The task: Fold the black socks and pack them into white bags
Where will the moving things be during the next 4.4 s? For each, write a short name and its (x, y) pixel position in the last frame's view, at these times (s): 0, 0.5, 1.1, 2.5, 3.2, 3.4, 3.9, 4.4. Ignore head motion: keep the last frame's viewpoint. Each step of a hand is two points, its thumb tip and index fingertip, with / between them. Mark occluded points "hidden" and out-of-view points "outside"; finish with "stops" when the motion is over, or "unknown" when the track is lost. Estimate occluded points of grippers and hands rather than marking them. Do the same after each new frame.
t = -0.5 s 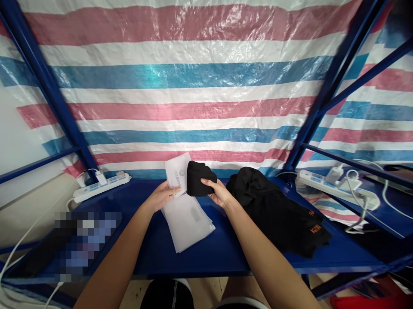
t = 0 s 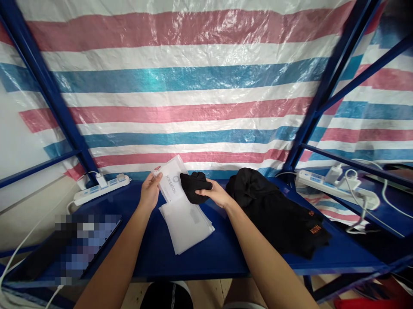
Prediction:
white plastic bag with logo: (172, 179) (169, 184) (170, 195) (190, 217) (193, 222) stops
black socks: (194, 186) (190, 184) (211, 168) (209, 171) (198, 178) (192, 179) (186, 180) (190, 193)
stack of white plastic bags: (187, 225) (187, 225) (187, 225) (185, 228) (183, 236) stops
left hand: (161, 174)/(161, 167) (171, 180)/(175, 180) (152, 186)/(150, 178) (181, 239)/(195, 236) (191, 176)/(190, 172) (178, 178)/(173, 173) (161, 180)/(160, 175) (171, 173)/(175, 173)
right hand: (196, 192)/(194, 183) (192, 194)/(190, 182) (211, 171)/(212, 166) (210, 173)/(210, 169) (203, 177)/(203, 176) (208, 176)/(209, 175) (221, 169)/(211, 176) (192, 187)/(194, 174)

